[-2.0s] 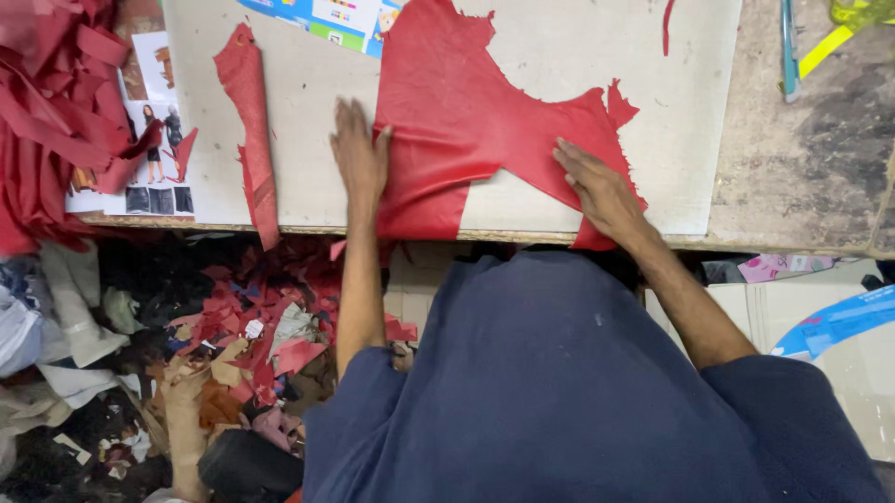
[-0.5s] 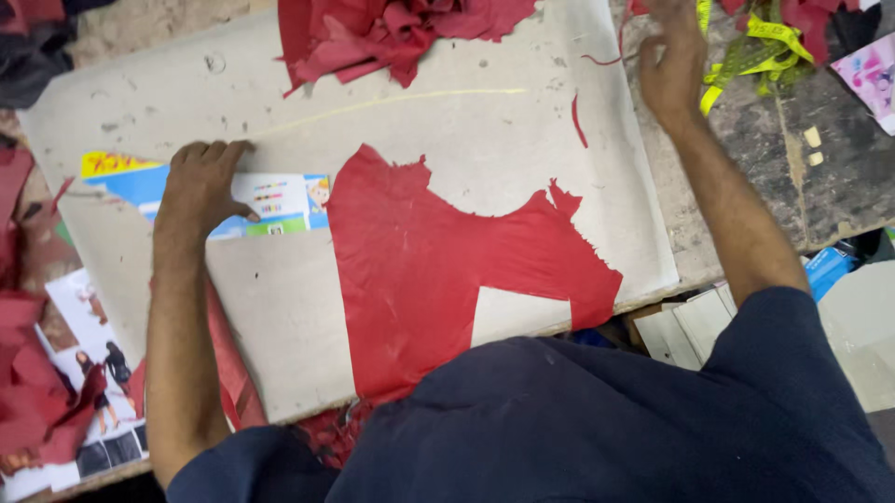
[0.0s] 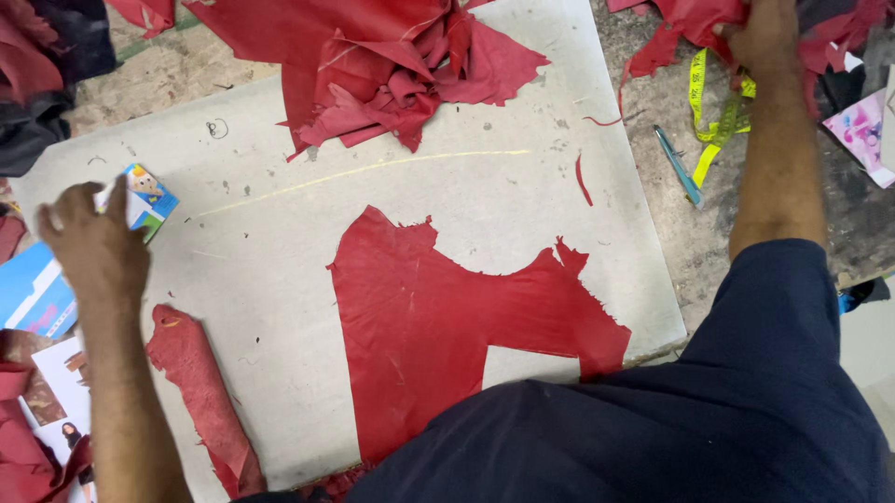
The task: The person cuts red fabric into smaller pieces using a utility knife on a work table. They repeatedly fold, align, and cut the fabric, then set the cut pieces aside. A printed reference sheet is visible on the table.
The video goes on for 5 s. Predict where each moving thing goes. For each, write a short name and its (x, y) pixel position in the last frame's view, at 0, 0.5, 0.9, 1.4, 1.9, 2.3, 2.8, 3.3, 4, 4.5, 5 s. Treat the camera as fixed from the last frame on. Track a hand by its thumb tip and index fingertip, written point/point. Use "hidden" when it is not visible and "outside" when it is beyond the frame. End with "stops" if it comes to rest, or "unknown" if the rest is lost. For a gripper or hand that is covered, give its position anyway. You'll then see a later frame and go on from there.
blue printed cardboard template: (77, 258) (91, 296) (91, 296) (91, 296) (91, 296) (91, 296) (91, 296) hidden hidden hidden hidden
rectangular red leather strip: hidden hidden (484, 322) (480, 319) (483, 325) (479, 326) (487, 329) (491, 340) (498, 347) stops
blue utility knife: (678, 165) (678, 165) (678, 165) (678, 165) (678, 165) (678, 165) (678, 165) (678, 165) (678, 165) (655, 173) (632, 181)
left hand: (149, 230)/(127, 188) (471, 188)/(424, 145) (390, 291)/(351, 268) (368, 277)/(368, 256) (476, 306)/(436, 276) (480, 303)/(430, 269) (478, 300)/(426, 266) (453, 277)/(393, 259) (476, 284)/(445, 269) (538, 312)/(524, 293) (544, 316)/(524, 293)

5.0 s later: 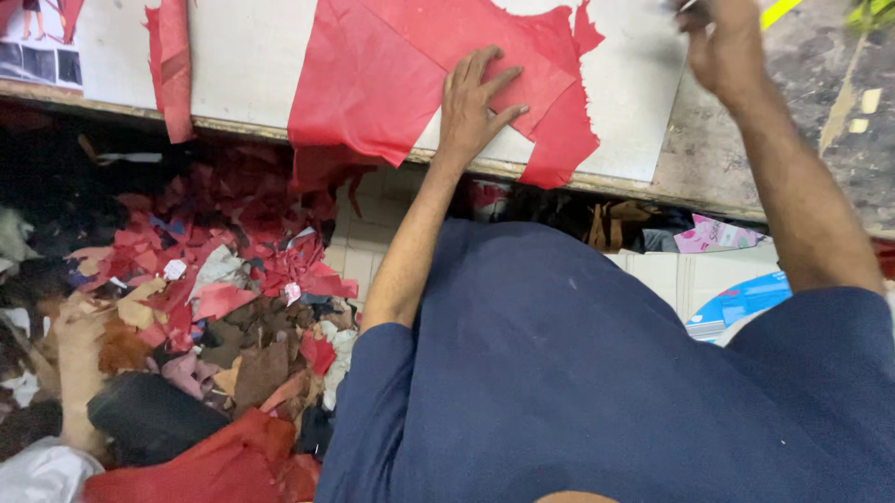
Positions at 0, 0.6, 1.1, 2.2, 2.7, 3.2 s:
blue utility knife: (691, 8) (566, 99) hidden hidden hidden (612, 128)
left hand: (523, 111)/(516, 69) (521, 118)/(516, 72) (523, 118)/(518, 71) (463, 19)/outside unknown
right hand: (701, 23)/outside (558, 128)/(541, 122) (612, 107)/(607, 95) unknown

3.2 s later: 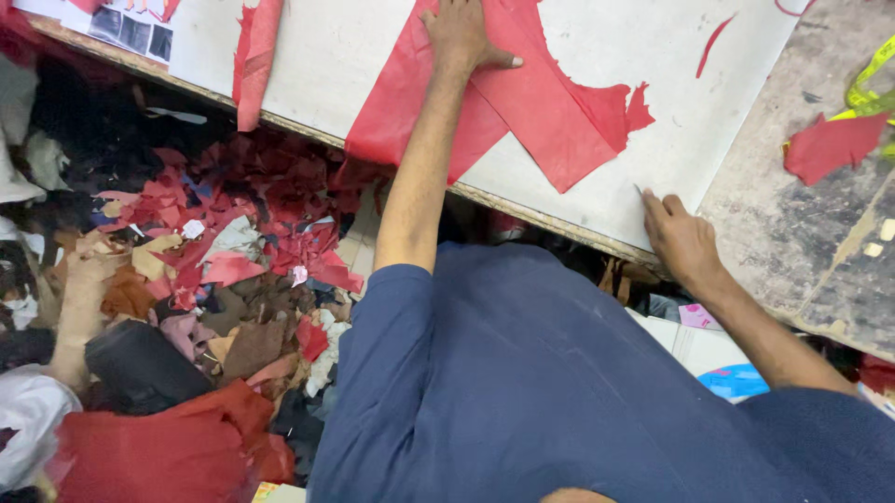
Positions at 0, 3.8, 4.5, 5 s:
rectangular red leather strip: (531, 101) (531, 101) (514, 56) outside
blue utility knife: (643, 198) (659, 138) (721, 120) (721, 120)
right hand: (645, 213)/(644, 188) (645, 155)/(650, 125) (530, 110)/(548, 96) outside

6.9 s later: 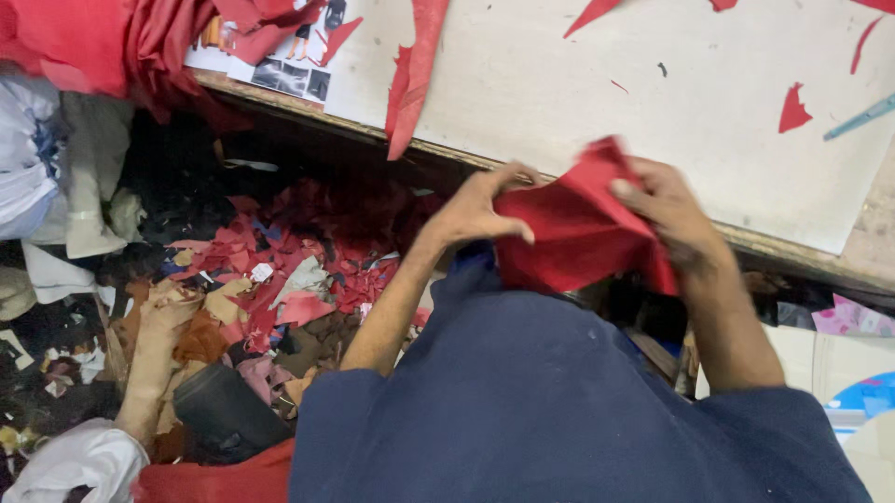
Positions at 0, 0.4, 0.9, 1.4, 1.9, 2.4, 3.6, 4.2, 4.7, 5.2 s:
large red leather piece: (580, 231) (644, 175) (574, 39) outside outside hidden hidden hidden hidden hidden
narrow ragged red leather piece: (415, 70) (415, 70) outside outside outside (451, 59) outside outside stops
long jagged red leather offcut: (594, 14) (594, 14) (594, 14) (594, 14) (594, 14) (594, 14) (594, 14) outside (355, 11) (394, 26)
small curled red leather scrap: hidden hidden hidden hidden hidden hidden (274, 1) outside outside (226, 57)
left hand: (530, 237)/(535, 190) (431, 182)/(437, 179) (305, 23)/(300, 27) outside (431, 94)/(439, 105) (408, 84)/(386, 43) outside (320, 3)/outside outside (227, 76)/(212, 40)
right hand: (616, 193)/(597, 180) (764, 145)/(773, 113) (597, 32)/(618, 5) outside outside outside outside (558, 48)/(561, 40) (473, 72)/(469, 67) (477, 82)/(483, 68)

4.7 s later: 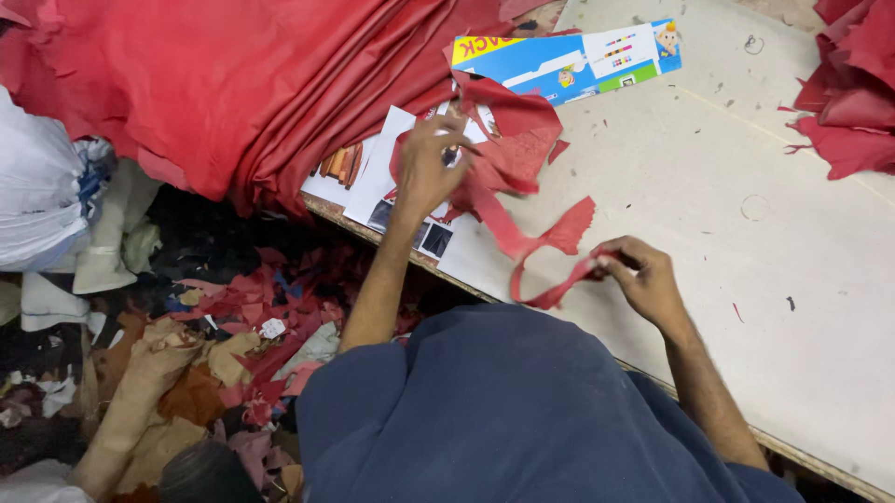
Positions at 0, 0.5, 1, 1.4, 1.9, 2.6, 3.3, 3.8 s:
narrow ragged red leather piece: (517, 137) (517, 137) (517, 137) (517, 137) (597, 159) (857, 331) (752, 332) (763, 340)
long jagged red leather offcut: (545, 249) (572, 254) hidden hidden hidden hidden hidden hidden
small curled red leather scrap: (401, 156) (378, 236) hidden hidden hidden hidden hidden hidden
left hand: (460, 159)/(464, 150) (369, 247)/(368, 217) (361, 396)/(356, 387) (509, 299)/(505, 291) (637, 198)/(640, 191) (749, 242)/(760, 241) (763, 409)/(759, 329) (701, 289)/(725, 260)
right hand: (602, 264)/(597, 256) (593, 261)/(601, 248) (570, 266)/(581, 220) (504, 476)/(475, 448) (699, 399)/(738, 355) outside outside outside

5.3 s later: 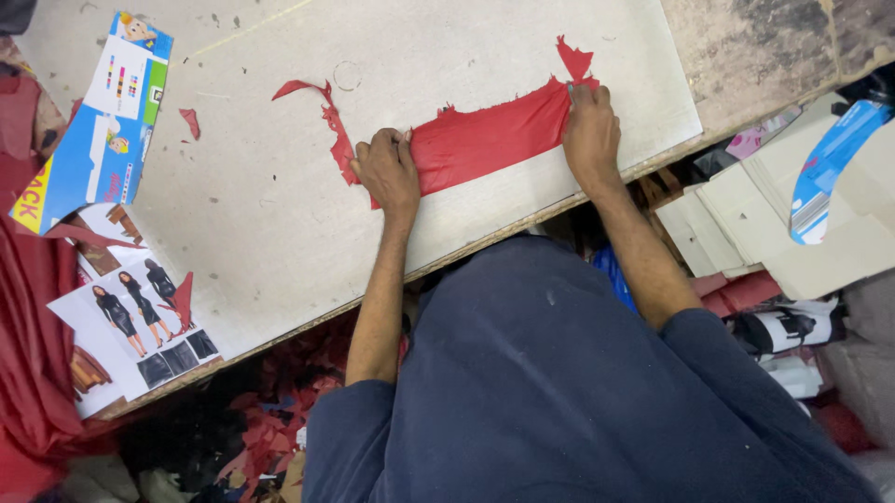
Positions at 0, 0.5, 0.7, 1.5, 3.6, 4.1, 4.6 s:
blue utility knife: (572, 95) (482, 192) (442, 151) (529, 76) outside outside outside
narrow ragged red leather piece: (489, 137) (497, 137) (496, 136) (516, 114) outside (495, 20) outside
left hand: (407, 133)/(401, 141) (411, 130)/(406, 138) (411, 132)/(408, 140) (335, 163)/(331, 165) outside (446, 55)/(445, 35) outside
right hand: (574, 107)/(575, 90) (488, 190)/(488, 173) (440, 160)/(440, 143) (525, 78)/(529, 67) outside unknown

